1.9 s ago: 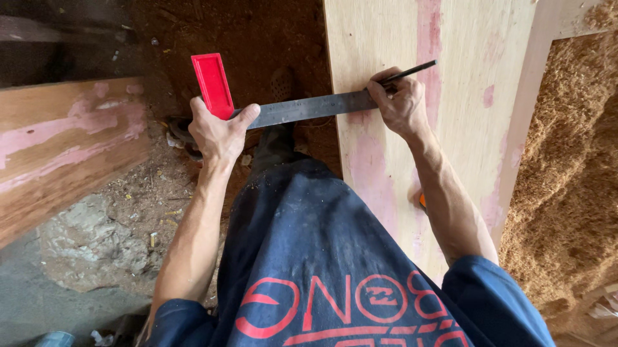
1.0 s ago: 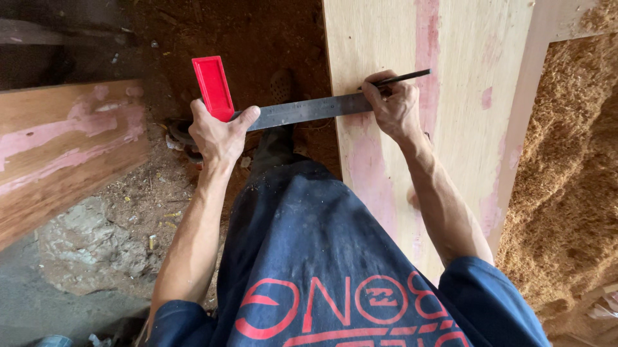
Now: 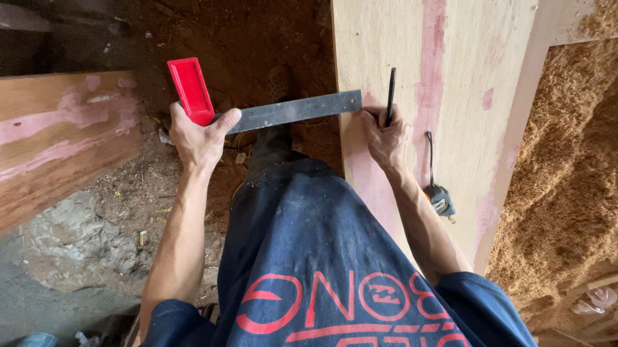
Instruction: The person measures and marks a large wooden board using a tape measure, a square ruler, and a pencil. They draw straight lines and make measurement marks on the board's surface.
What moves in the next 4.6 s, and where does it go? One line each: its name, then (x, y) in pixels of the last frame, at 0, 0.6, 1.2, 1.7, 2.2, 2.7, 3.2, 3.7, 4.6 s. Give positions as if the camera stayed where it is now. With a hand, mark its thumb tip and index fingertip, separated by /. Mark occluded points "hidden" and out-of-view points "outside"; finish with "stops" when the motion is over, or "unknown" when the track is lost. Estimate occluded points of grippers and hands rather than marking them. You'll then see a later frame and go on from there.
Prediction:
steel try square with red handle: (273, 115) (272, 113) (274, 116) (279, 126) (270, 104) (301, 94) (300, 79) (313, 78) (321, 87)
black pencil: (391, 96) (407, 79) (388, 82) (394, 90) (435, 122) (400, 137) (396, 103) (402, 115) (430, 113)
left hand: (239, 110)/(197, 106) (238, 107)/(194, 103) (243, 109)/(199, 106) (245, 122)/(210, 115) (219, 109)/(208, 111) (261, 104)/(252, 114) (256, 96)/(247, 107) (271, 81)/(259, 86) (286, 82)/(266, 80)
right hand: (365, 112)/(371, 119) (392, 101)/(377, 109) (358, 94)/(358, 91) (361, 101)/(361, 98) (421, 139)/(402, 152) (398, 158)/(391, 155) (393, 119)/(388, 132) (397, 131)/(390, 143) (425, 130)/(413, 137)

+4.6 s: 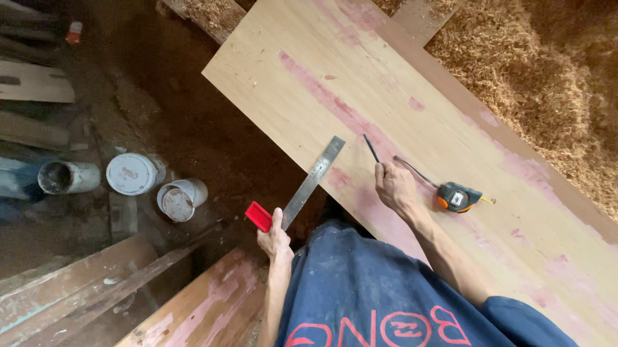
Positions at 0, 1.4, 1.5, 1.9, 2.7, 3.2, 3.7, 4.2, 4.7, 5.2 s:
steel try square with red handle: (303, 193) (332, 198) (337, 199) (348, 198) (356, 193) (360, 192) (356, 195) (355, 175) (390, 146) (390, 146)
black pencil: (373, 152) (403, 121) (400, 123) (412, 111) (424, 108) (426, 108) (428, 104) (404, 144) (414, 169) (434, 198)
left hand: (277, 209)/(272, 214) (297, 202)/(280, 209) (301, 201)/(282, 206) (310, 195)/(291, 200) (318, 191)/(297, 193) (321, 187)/(300, 190) (327, 185)/(307, 189) (338, 159)/(315, 158) (354, 186)/(339, 171) (366, 207)/(360, 192)
right hand: (378, 165)/(380, 173) (403, 132)/(400, 146) (396, 138)/(399, 149) (411, 123)/(408, 138) (422, 122)/(419, 136) (427, 119)/(420, 133) (425, 124)/(416, 134) (401, 158)/(397, 162) (417, 187)/(417, 181) (426, 199)/(420, 201)

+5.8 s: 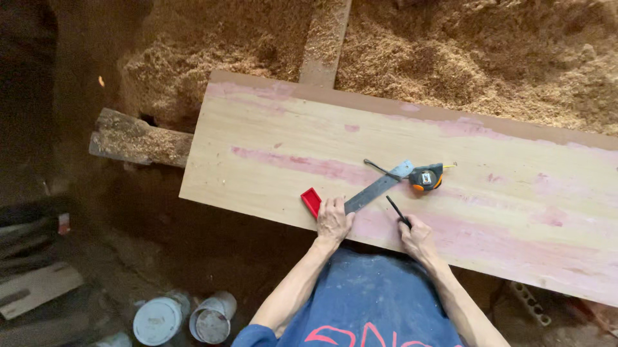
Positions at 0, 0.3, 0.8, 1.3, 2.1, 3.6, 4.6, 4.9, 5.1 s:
steel try square with red handle: (362, 199) (352, 201) (377, 212) (382, 204) (323, 163) (341, 137) stops
black pencil: (399, 212) (399, 197) (435, 167) (447, 153) (400, 98) (373, 78) (376, 65) (369, 78) (366, 79)
left hand: (354, 214)/(342, 194) (358, 227)/(348, 212) (374, 242)/(360, 218) (352, 227)/(347, 219) (307, 200)/(318, 202) (329, 180)/(335, 165) (339, 174)/(340, 163) stops
right hand: (401, 221)/(400, 218) (394, 207)/(397, 209) (416, 167)/(402, 171) (436, 152)/(415, 159) (384, 114)/(382, 110) (374, 84)/(372, 77) (363, 80)/(361, 89) (359, 103)/(356, 101) (358, 104)/(356, 103)

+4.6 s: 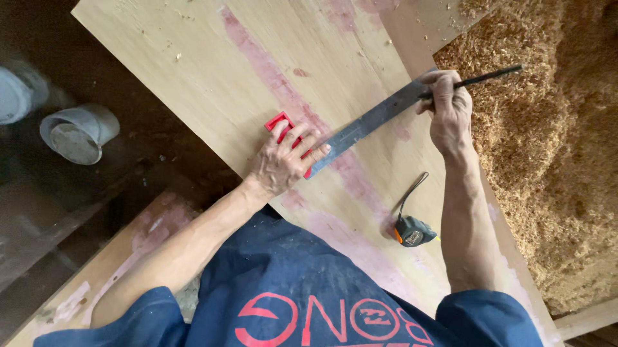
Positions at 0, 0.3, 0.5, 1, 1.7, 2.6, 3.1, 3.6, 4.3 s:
steel try square with red handle: (355, 131) (355, 132) (354, 132) (353, 131) (358, 134) (387, 149) (387, 149) (387, 149) (404, 138)
black pencil: (473, 81) (447, 81) (442, 76) (437, 77) (445, 77) (379, 230) (318, 180) (358, 215) (416, 148)
black and orange tape measure: (412, 231) (412, 231) (412, 231) (412, 231) (412, 231) (352, 213) (284, 168) (341, 220) (354, 218)
left hand: (313, 158)/(325, 146) (314, 157)/(328, 145) (315, 156)/(327, 144) (314, 157)/(327, 144) (318, 159)/(332, 148) (320, 213)/(320, 194) (243, 174)/(238, 157) (258, 179)/(255, 163) (289, 199)/(287, 183)
right hand: (441, 80)/(425, 83) (406, 96)/(405, 88) (403, 96)/(402, 89) (401, 95)/(398, 90) (406, 93)/(405, 88) (360, 210)/(360, 198) (279, 166)/(298, 151) (340, 205)/(367, 195) (397, 135)/(406, 128)

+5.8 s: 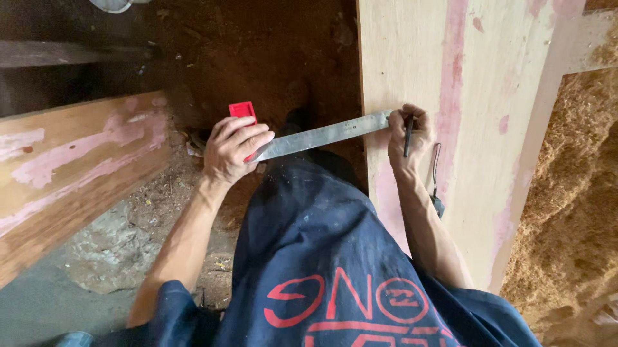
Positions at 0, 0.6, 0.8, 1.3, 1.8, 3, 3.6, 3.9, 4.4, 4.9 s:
steel try square with red handle: (307, 141) (332, 130) (295, 136) (290, 126) (288, 125) (288, 126) (288, 128) (294, 130) (416, 144) (477, 184)
black pencil: (408, 135) (403, 135) (401, 135) (412, 135) (409, 137) (407, 134) (404, 136) (433, 154) (449, 212) (462, 259)
black and orange tape measure: (437, 206) (437, 206) (437, 206) (437, 206) (437, 206) (437, 206) (437, 206) (437, 206) (457, 242) (459, 241)
left hand: (263, 145)/(269, 135) (342, 141)/(343, 113) (356, 127)/(361, 109) (344, 121)/(357, 104) (344, 122)/(360, 104) (345, 121)/(360, 106) (347, 123)/(362, 106) (356, 134)/(372, 118) (438, 201)/(447, 204) (465, 216)/(483, 212)
right hand: (397, 112)/(404, 107) (393, 111)/(399, 109) (390, 111)/(397, 109) (403, 123)/(398, 111) (399, 124)/(398, 116) (396, 122)/(396, 115) (395, 120)/(396, 116) (427, 134)/(426, 125) (453, 231)/(472, 237) (466, 237)/(473, 236)

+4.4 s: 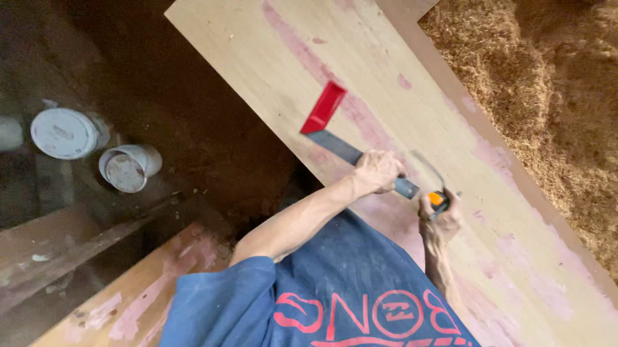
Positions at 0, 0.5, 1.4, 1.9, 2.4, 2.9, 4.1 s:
steel try square with red handle: (343, 149) (404, 146) (381, 161) stops
black pencil: (392, 184) (448, 214) (327, 144) (342, 142) (401, 60) (401, 61) (403, 69)
black and orange tape measure: (437, 201) (433, 200) (283, 156) (277, 166) (265, 177) stops
left hand: (391, 179)/(402, 176) (412, 178)/(423, 165) (266, 147)/(278, 139) (282, 160)/(278, 158) (273, 161)/(262, 168) (274, 158)/(264, 169) (271, 150)/(261, 162)
right hand: (427, 195)/(449, 189) (432, 193)/(446, 187) (314, 155)/(314, 159) (323, 142)/(326, 139) (379, 61)/(382, 59) stops

